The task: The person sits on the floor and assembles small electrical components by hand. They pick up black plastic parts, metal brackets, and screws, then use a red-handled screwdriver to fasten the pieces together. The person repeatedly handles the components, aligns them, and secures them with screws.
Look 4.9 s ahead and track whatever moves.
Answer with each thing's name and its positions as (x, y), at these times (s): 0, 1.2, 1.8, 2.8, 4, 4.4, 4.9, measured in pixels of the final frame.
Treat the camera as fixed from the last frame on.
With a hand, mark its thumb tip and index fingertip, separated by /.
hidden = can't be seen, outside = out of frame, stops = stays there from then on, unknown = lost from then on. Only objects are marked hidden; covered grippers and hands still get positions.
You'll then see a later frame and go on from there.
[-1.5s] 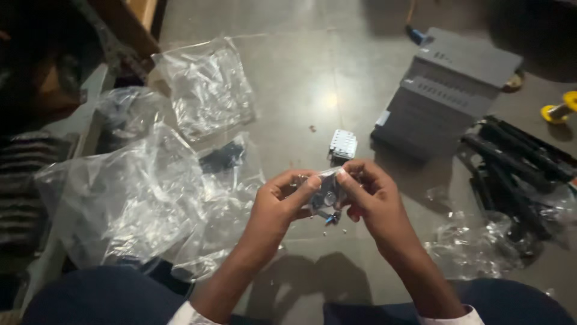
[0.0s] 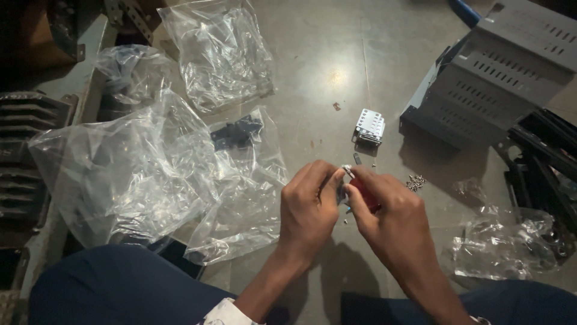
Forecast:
small clear parts pouch: (343, 185) (326, 191) (318, 186) (338, 170) (345, 168) (345, 166) (349, 158)
red-handled screwdriver: (363, 193) (367, 200) hidden hidden (371, 174) (380, 171) (383, 164)
left hand: (340, 171)/(336, 175) (325, 163)/(329, 178) (309, 154)/(318, 166) (329, 154)/(326, 158) (334, 157)/(334, 151) (334, 157)/(330, 152) (332, 153)/(331, 146)
right hand: (351, 193)/(354, 170) (341, 195)/(346, 190) (338, 211)/(327, 199) (352, 173)/(344, 177) (352, 174)/(351, 154) (353, 170)/(353, 152) (362, 157)/(359, 152)

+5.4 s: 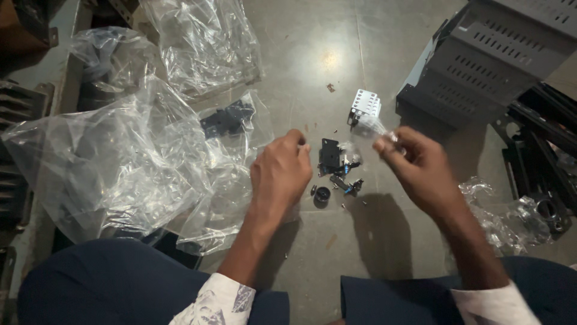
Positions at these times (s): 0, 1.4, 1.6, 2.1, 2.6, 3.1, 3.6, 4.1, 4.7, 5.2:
small clear parts pouch: (368, 132) (363, 241) stops
red-handled screwdriver: (399, 150) (395, 240) stops
flat black plastic plate: (330, 155) (330, 155) (330, 155) (333, 147) (314, 135) (314, 139) hidden hidden hidden (325, 139)
round black knob with silver cap: (322, 194) hidden (370, 171) hidden hidden hidden (383, 148) (393, 153) (396, 151) (395, 146)
left hand: (306, 147)/(300, 143) (350, 184)/(345, 164) (356, 172)/(344, 137) (327, 152)/(317, 148) (310, 135)/(303, 140) (312, 138)/(304, 144) (338, 177)/(332, 166) (340, 175)/(337, 169) (339, 171)/(329, 167) (336, 144)/(332, 139)
right hand: (377, 145)/(379, 153) (362, 160)/(344, 160) (372, 146)/(363, 160) (353, 148)/(355, 139) (347, 153)/(357, 151) (349, 155)/(360, 153) (384, 133)/(376, 139) (398, 128)/(378, 139) (413, 118)/(383, 134) (421, 116)/(384, 119)

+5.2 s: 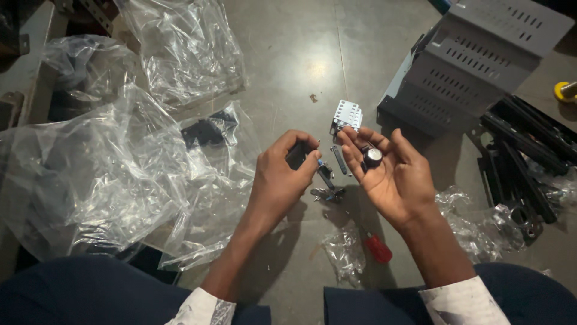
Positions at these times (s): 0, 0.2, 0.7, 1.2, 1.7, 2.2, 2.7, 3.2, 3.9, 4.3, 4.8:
flat black plastic plate: (298, 153) (300, 151) (336, 164) (322, 176) (311, 186) (268, 261) (244, 250) hidden hidden hidden hidden
round black knob with silver cap: (373, 157) (372, 157) (351, 170) (332, 180) hidden hidden hidden hidden hidden hidden hidden
bunch of small blue and metal hardware: (327, 183) (327, 183) (327, 183) (327, 183) (327, 183) (327, 183) (327, 183) (327, 183) (315, 174) stops
large clear bag holding black parts: (214, 183) (214, 183) (214, 183) (214, 183) (214, 183) (219, 192) (221, 193) (203, 189) (221, 200) (216, 194) (218, 194)
left hand: (316, 156)/(313, 150) (321, 149)/(321, 139) (348, 162)/(349, 148) (328, 147)/(309, 122) (207, 261)/(210, 226) (186, 249)/(191, 230) (229, 238)/(217, 232) (181, 215)/(168, 214) (162, 216)/(154, 213) (159, 213)/(151, 212) (162, 211)/(157, 210)
right hand: (397, 128)/(362, 131) (402, 130)/(358, 129) (369, 134)/(350, 139) (347, 151)/(317, 158) (317, 165)/(305, 162) (270, 226)/(259, 230) (255, 217)/(245, 214) (201, 202)/(197, 164) (323, 199)/(325, 163) (337, 235)/(340, 210) (356, 218)/(351, 207)

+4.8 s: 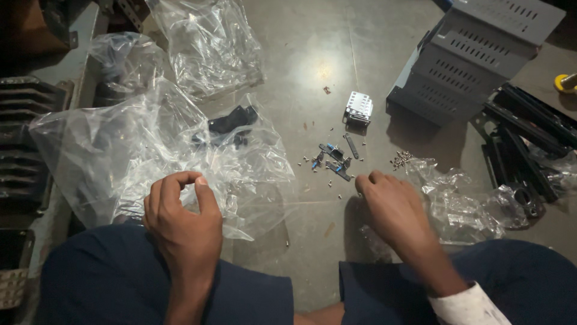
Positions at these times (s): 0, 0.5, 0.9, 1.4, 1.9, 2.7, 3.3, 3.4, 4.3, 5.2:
bunch of small blue and metal hardware: (333, 161) (333, 161) (331, 157) (323, 156) (320, 167) (317, 156) (320, 160) (320, 160) (318, 155) (318, 155)
large clear bag holding black parts: (247, 170) (247, 168) (248, 168) (244, 169) (235, 172) (237, 169) (241, 171) (241, 171) (249, 173) (249, 173)
crumpled clear plastic wrappers: (464, 206) (464, 206) (464, 206) (464, 206) (464, 206) (464, 206) (464, 206) (464, 206) (462, 211) (430, 208)
left hand: (200, 182)/(195, 181) (202, 181)/(197, 182) (205, 182)/(200, 181) (195, 178)/(190, 177) (172, 171)/(168, 171) (185, 172)/(180, 171) (195, 172)/(190, 173) (195, 174)/(191, 175) (218, 195)/(216, 175) (214, 193)/(218, 175)
right hand: (369, 199)/(364, 189) (334, 173)/(358, 145) (324, 164)/(351, 133) (312, 161)/(325, 127) (269, 242)/(263, 206) (300, 167)/(328, 133) (341, 192)/(352, 166) (339, 183)/(347, 166) (523, 214)/(514, 183) (436, 212)/(427, 183)

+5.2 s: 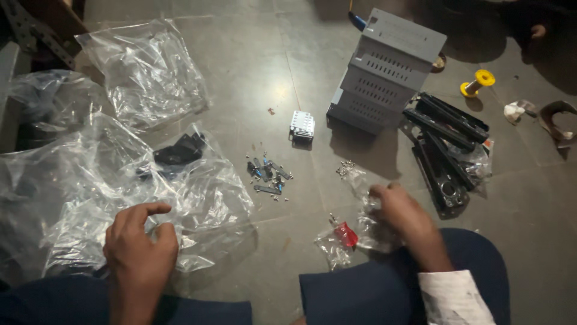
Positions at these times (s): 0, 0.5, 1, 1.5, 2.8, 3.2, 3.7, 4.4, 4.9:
small clear parts pouch: (334, 249) (334, 249) (334, 249) (334, 249) (334, 249) (328, 249) (319, 244) (368, 199) hidden
crumpled clear plastic wrappers: (375, 212) (363, 193) (378, 203) (272, 229) hidden hidden hidden hidden hidden
small clear plastic wrapper: hidden hidden hidden (369, 226) (367, 223) (348, 240) (321, 248) (368, 203) hidden
left hand: (161, 227)/(164, 209) (164, 226)/(165, 209) (164, 225)/(162, 203) (260, 227)/(261, 203) (293, 250)/(289, 237) (311, 284)/(324, 253) (305, 249)/(306, 240) (297, 235)/(300, 230) (300, 245)/(305, 235)
right hand: (380, 215)/(370, 189) (375, 199)/(361, 174) (385, 195)/(383, 182) (271, 232)/(271, 220) (367, 223)/(375, 207) (346, 232)/(354, 227) (316, 251)/(321, 244) (363, 198)/(365, 213) (526, 273)/(524, 296)

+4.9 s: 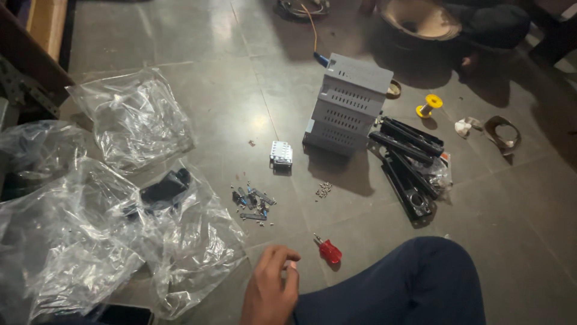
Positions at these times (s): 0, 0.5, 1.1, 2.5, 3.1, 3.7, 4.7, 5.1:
red-handled screwdriver: (329, 252) (329, 252) (329, 252) (289, 247) (300, 241) (298, 236) (302, 227) (296, 241)
small clear parts pouch: (437, 173) (441, 168) (392, 180) (277, 233) (278, 245) (287, 236) (283, 245) (268, 254)
left hand: (291, 265)/(295, 256) (283, 264)/(287, 256) (302, 250)/(291, 229) (269, 234)/(270, 224) (265, 230)/(266, 233) (277, 247)/(278, 224) (263, 229)/(268, 232) (246, 227)/(252, 237)
right hand: (498, 269)/(501, 292) (439, 171)/(444, 149) (416, 176)/(412, 175) (281, 249)/(284, 235) (293, 246)/(299, 235) (293, 234)/(299, 225) (293, 231)/(291, 231) (279, 244)/(290, 253)

